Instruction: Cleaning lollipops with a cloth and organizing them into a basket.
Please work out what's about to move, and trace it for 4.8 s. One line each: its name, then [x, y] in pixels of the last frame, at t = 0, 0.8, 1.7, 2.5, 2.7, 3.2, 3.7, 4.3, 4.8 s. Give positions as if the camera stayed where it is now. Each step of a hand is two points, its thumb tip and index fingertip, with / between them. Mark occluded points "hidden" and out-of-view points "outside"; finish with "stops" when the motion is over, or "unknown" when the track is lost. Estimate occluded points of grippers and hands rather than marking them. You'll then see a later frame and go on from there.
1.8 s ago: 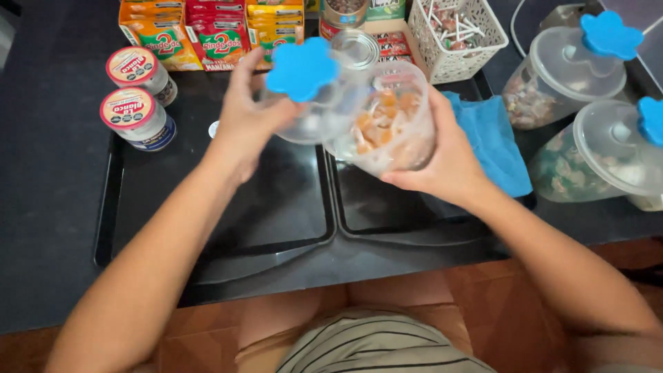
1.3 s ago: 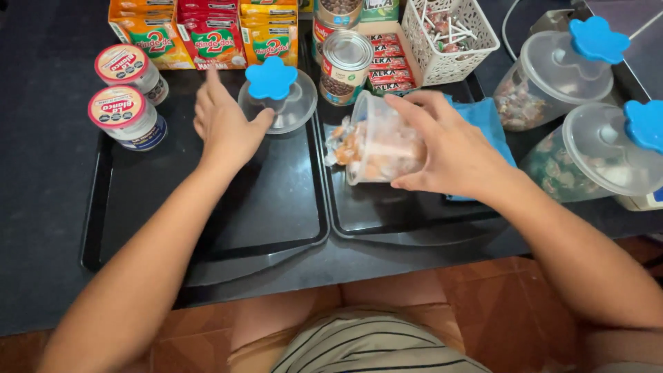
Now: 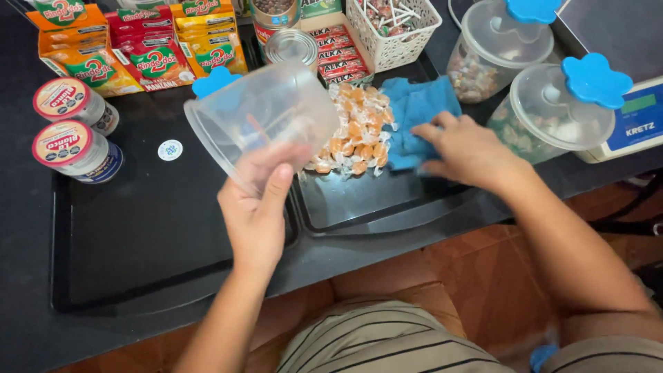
clear plastic jar: [264, 122] [255, 123] [293, 94] [319, 160] [296, 124] [305, 100] [337, 97] [371, 126] [370, 133]
blue cloth: [420, 119] [298, 92] [370, 101] [359, 82] [353, 68] [402, 90] [391, 119] [348, 118] [340, 140]
left hand: [290, 161]/[293, 143] [297, 150]/[294, 118] [340, 150]/[310, 83] [304, 208]/[313, 163] [331, 190]/[326, 155] [302, 161]/[305, 123] [296, 158]/[292, 116] [321, 182]/[279, 104] [315, 189]/[308, 134]
right hand: [426, 171]/[420, 135] [346, 137]/[319, 92] [394, 103]/[355, 62] [398, 98]/[346, 61] [389, 71]/[344, 53] [408, 55]/[337, 35] [377, 122]/[327, 84] [324, 181]/[293, 139] [335, 186]/[310, 156]

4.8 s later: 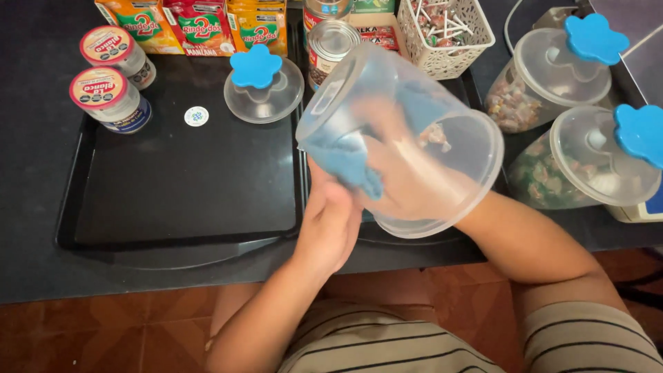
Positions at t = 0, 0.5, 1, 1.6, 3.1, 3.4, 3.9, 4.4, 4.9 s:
clear plastic jar: [399, 140] [374, 150] [341, 127] [149, 158] [363, 161] stops
blue cloth: [368, 140] [343, 140] [396, 134] [358, 62] [184, 139] stops
left hand: [331, 185]/[336, 129] [324, 190]/[333, 142] [332, 189]/[251, 85] [206, 206]/[14, 163] [380, 216]/[302, 140] stops
right hand: [352, 186]/[334, 150] [327, 193]/[314, 145] [412, 173]/[392, 155] [376, 70]/[409, 51] [373, 103]/[372, 79] [366, 94]/[351, 90] [355, 123]/[354, 115] [378, 126]/[372, 125] [386, 89]/[378, 82]

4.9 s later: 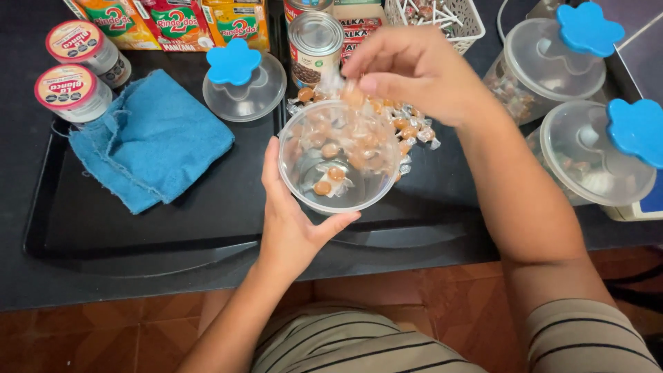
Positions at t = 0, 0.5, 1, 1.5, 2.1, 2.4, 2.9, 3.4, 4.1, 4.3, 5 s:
right hand: [357, 84]/[350, 77] [329, 142]/[331, 112] [362, 51]/[344, 64] [349, 120]/[327, 72] [327, 151]/[315, 125] [322, 135]/[328, 140] [336, 136]/[323, 140] [334, 91]/[324, 84] [343, 82]/[338, 72] [357, 79]/[339, 42] [373, 104]/[360, 105]

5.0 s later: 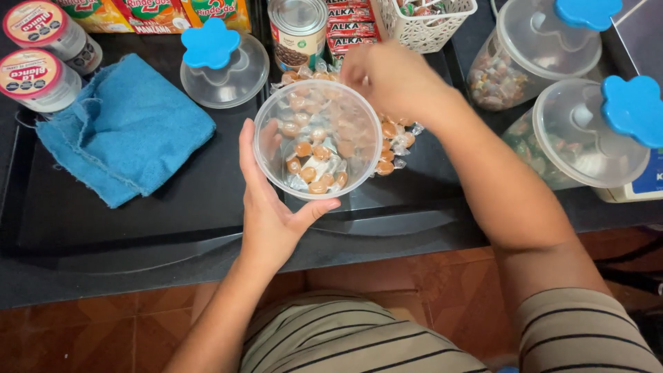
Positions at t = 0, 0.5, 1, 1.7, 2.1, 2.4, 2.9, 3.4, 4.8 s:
right hand: [361, 86]/[347, 88] [370, 95]/[360, 77] [342, 61]/[347, 44] [351, 72]/[348, 81] [357, 63]/[336, 49] [362, 83]/[352, 78] [364, 85]/[359, 80] [344, 62]/[328, 52] [336, 74]/[322, 73]

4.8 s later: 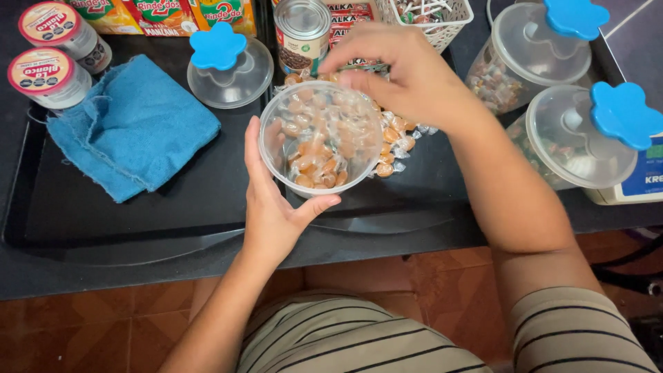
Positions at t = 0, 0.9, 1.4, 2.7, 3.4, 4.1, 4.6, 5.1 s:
right hand: [338, 74]/[324, 73] [345, 39]/[334, 37] [318, 115]/[319, 114] [338, 51]/[338, 47] [353, 110]/[355, 109] [358, 40]/[357, 24] [328, 121]/[320, 92] [354, 59]/[330, 54]

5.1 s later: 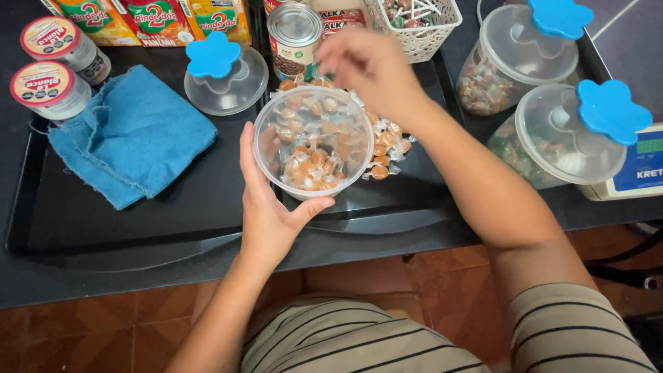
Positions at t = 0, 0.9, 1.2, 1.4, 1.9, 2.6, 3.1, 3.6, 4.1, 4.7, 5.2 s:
right hand: [344, 64]/[320, 60] [331, 60]/[322, 49] [321, 123]/[313, 113] [325, 121]/[324, 123] [340, 52]/[324, 42] [321, 107]/[322, 89] [347, 125]/[344, 113] [324, 127]/[330, 117] [320, 123]/[315, 118] [332, 54]/[324, 53] [336, 112]/[340, 99]

